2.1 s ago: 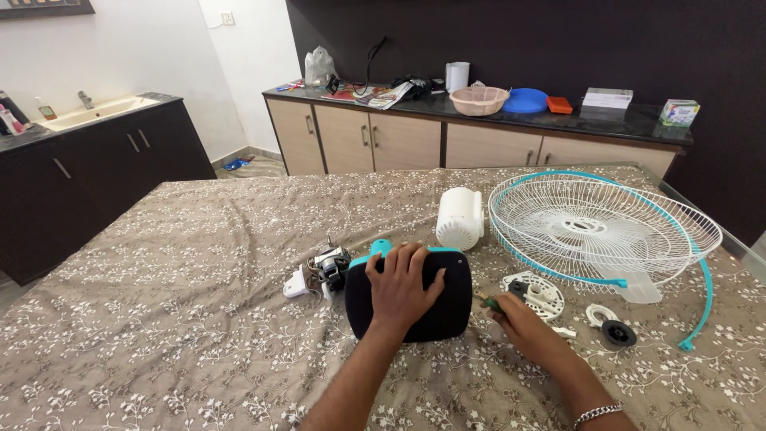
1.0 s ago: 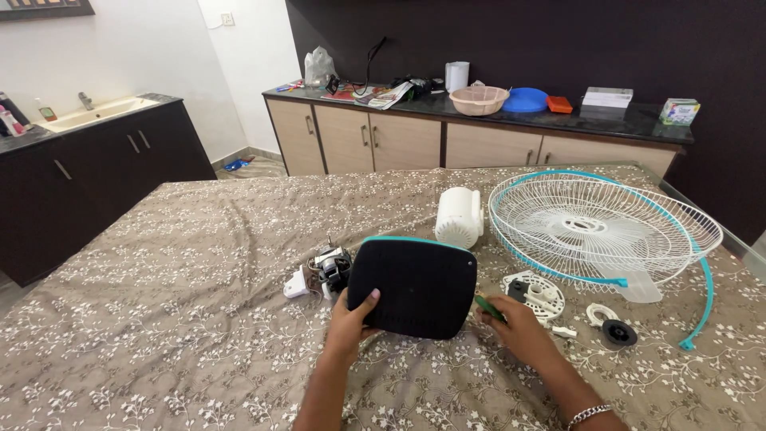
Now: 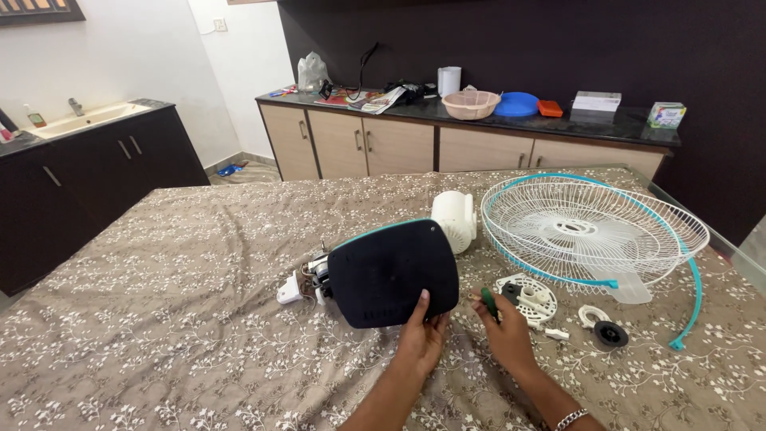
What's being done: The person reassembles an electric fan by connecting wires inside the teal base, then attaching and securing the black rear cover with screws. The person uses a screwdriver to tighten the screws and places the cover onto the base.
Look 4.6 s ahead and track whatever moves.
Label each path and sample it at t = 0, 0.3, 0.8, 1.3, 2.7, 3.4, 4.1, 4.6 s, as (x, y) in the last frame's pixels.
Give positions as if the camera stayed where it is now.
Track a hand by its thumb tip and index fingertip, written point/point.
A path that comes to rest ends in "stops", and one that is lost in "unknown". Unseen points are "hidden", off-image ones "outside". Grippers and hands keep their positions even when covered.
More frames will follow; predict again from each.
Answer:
green-handled screwdriver: (490, 302) (482, 313) (477, 300) (481, 306) (470, 314) (504, 303) (490, 311) (491, 312)
right hand: (476, 306)/(478, 295) (467, 315)/(465, 307) (455, 306)/(455, 303) (466, 309)/(463, 306) (458, 317)/(459, 300) (487, 301)/(483, 293) (475, 316)/(479, 302) (475, 316)/(479, 303)

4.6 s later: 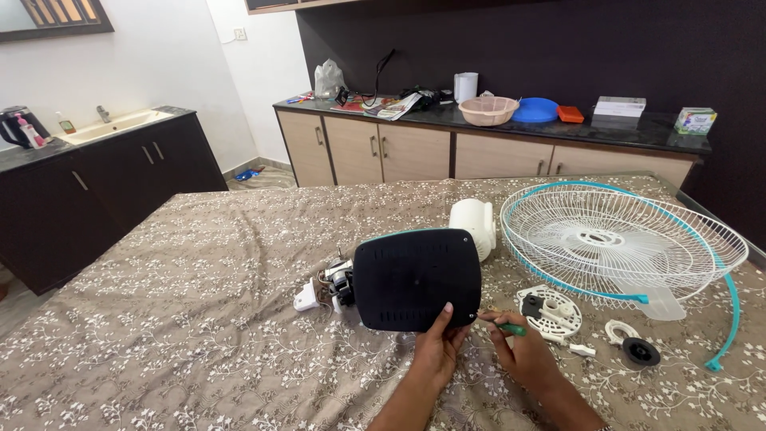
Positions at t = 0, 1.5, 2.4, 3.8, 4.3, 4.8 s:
teal fan base with black cover: (418, 280) (418, 281) (421, 281) (421, 279) (417, 279) (435, 282)
green-handled screwdriver: (507, 327) (492, 331) (498, 337) (521, 314) (516, 318) (534, 314)
left hand: (449, 307)/(450, 305) (448, 308)/(451, 305) (451, 309)/(453, 307) (448, 306)/(442, 305) (407, 302)/(429, 301) (444, 306)/(419, 297)
right hand: (491, 331)/(495, 317) (481, 340)/(478, 329) (485, 337)/(483, 317) (514, 315)/(510, 303) (504, 320)/(504, 314) (520, 312)/(517, 303)

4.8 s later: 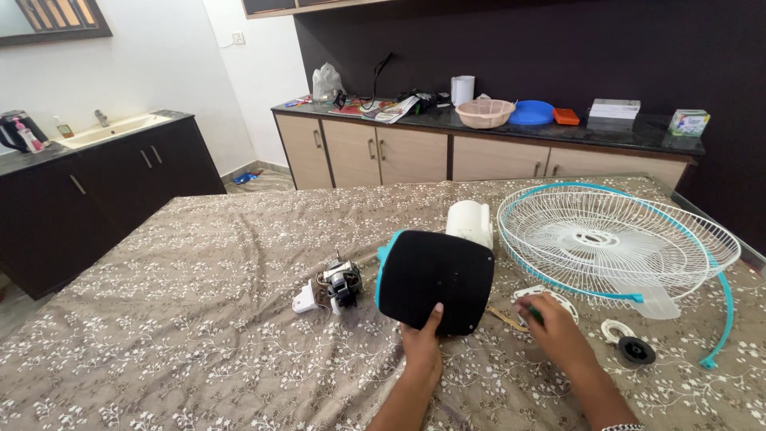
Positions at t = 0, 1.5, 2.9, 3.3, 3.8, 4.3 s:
teal fan base with black cover: (433, 281) (426, 284) (441, 267) stops
green-handled screwdriver: (531, 312) (510, 341) (482, 330) (483, 329) (479, 329) (477, 332)
left hand: (442, 305)/(418, 296) (402, 309)/(380, 294) (446, 314)/(438, 306) stops
right hand: (518, 310)/(515, 301) (499, 353)/(508, 347) (465, 332)/(465, 325) stops

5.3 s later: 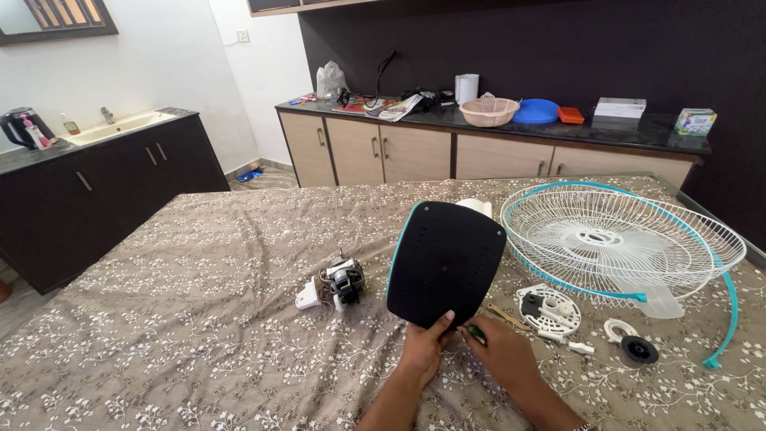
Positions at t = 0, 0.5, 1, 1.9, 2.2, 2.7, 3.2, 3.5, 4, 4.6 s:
teal fan base with black cover: (445, 263) (445, 264) (438, 261) stops
green-handled screwdriver: (476, 334) (471, 335) (500, 317) (484, 337) (481, 340) (479, 341) (472, 336) stops
right hand: (463, 334)/(472, 328) (466, 342)/(468, 321) (504, 303)/(497, 317) (470, 342)/(478, 332) (467, 346)/(477, 335) (462, 344)/(474, 334) (459, 341)/(467, 326) (463, 340)/(465, 313) (462, 346)/(453, 331) (462, 346)/(453, 334)

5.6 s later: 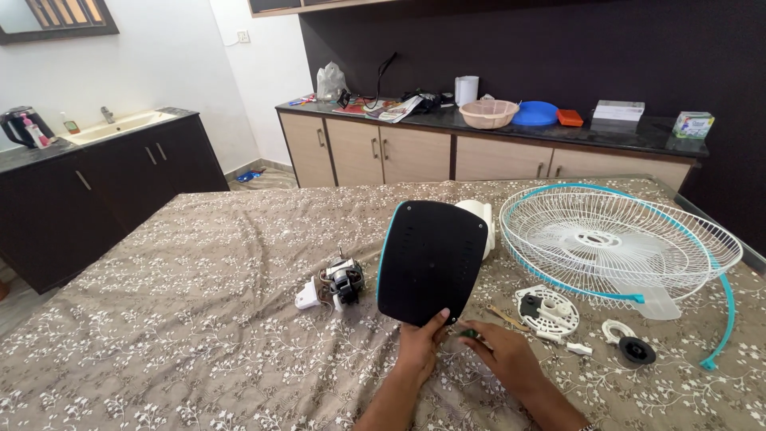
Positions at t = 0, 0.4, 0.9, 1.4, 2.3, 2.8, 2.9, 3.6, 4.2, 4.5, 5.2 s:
teal fan base with black cover: (432, 262) (432, 261) (433, 263) (434, 263) (433, 263) (448, 267) (450, 271) (455, 276) (461, 277) (462, 278) (409, 260)
green-handled screwdriver: (470, 333) (479, 326) (478, 330) (469, 331) (481, 329) (530, 308) (524, 311) (509, 323) (503, 325) (500, 323) (497, 317)
left hand: (445, 312)/(431, 301) (445, 312)/(431, 301) (446, 312)/(432, 300) (446, 313)/(435, 301) (444, 311)/(431, 300) (428, 299)/(418, 296) (429, 299)/(419, 297) (427, 299)/(416, 296) (449, 284)/(426, 243) (451, 284)/(425, 243) (429, 294)/(406, 290)
right hand: (465, 343)/(467, 323) (477, 335)/(484, 322) (474, 338)/(480, 327) (467, 346)/(458, 329) (472, 339)/(483, 320) (519, 311)/(524, 302) (519, 320)/(521, 311) (514, 332)/(510, 319) (513, 339)/(510, 322) (514, 336)/(510, 323) (493, 322)/(495, 311)

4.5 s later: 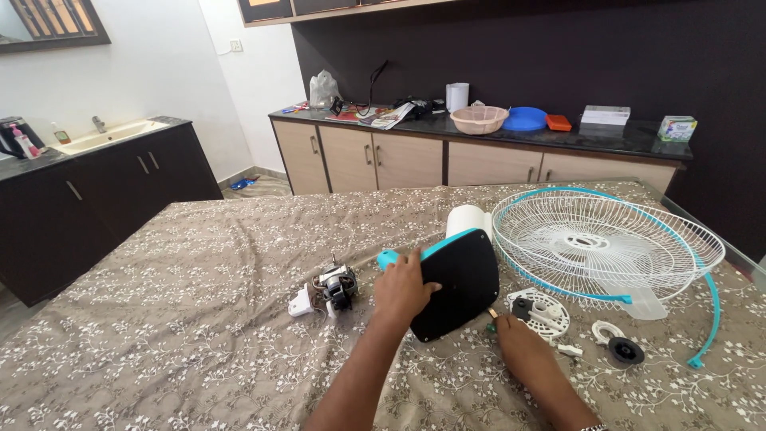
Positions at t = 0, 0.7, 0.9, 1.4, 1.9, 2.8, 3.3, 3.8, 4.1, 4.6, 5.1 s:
teal fan base with black cover: (452, 283) (400, 265) (387, 287) (397, 286) (404, 286) (408, 289) (412, 288) (414, 286) (415, 285) (410, 284) (393, 289)
green-handled screwdriver: (492, 327) (488, 320) (487, 324) (488, 326) (483, 323) (484, 328) (478, 333) (479, 338) (481, 335) (500, 325) (495, 315)
left hand: (441, 289)/(415, 248) (420, 299)/(398, 296) (421, 304)/(417, 303) (435, 311)/(435, 308) (442, 319)/(439, 313) (447, 323)/(444, 316) (450, 325)/(445, 318) (452, 325)/(446, 316) (452, 325)/(445, 315) (450, 322)/(439, 313) (437, 316)/(432, 309)
right hand: (506, 339)/(502, 326) (484, 325)/(486, 315) (475, 326)/(479, 318) (468, 327)/(466, 325) (469, 323)/(466, 324) (463, 326)/(466, 314) (471, 340)/(465, 320) (471, 343)/(466, 318) (470, 338)/(473, 321) (486, 317)/(488, 313) (477, 320)/(474, 313)

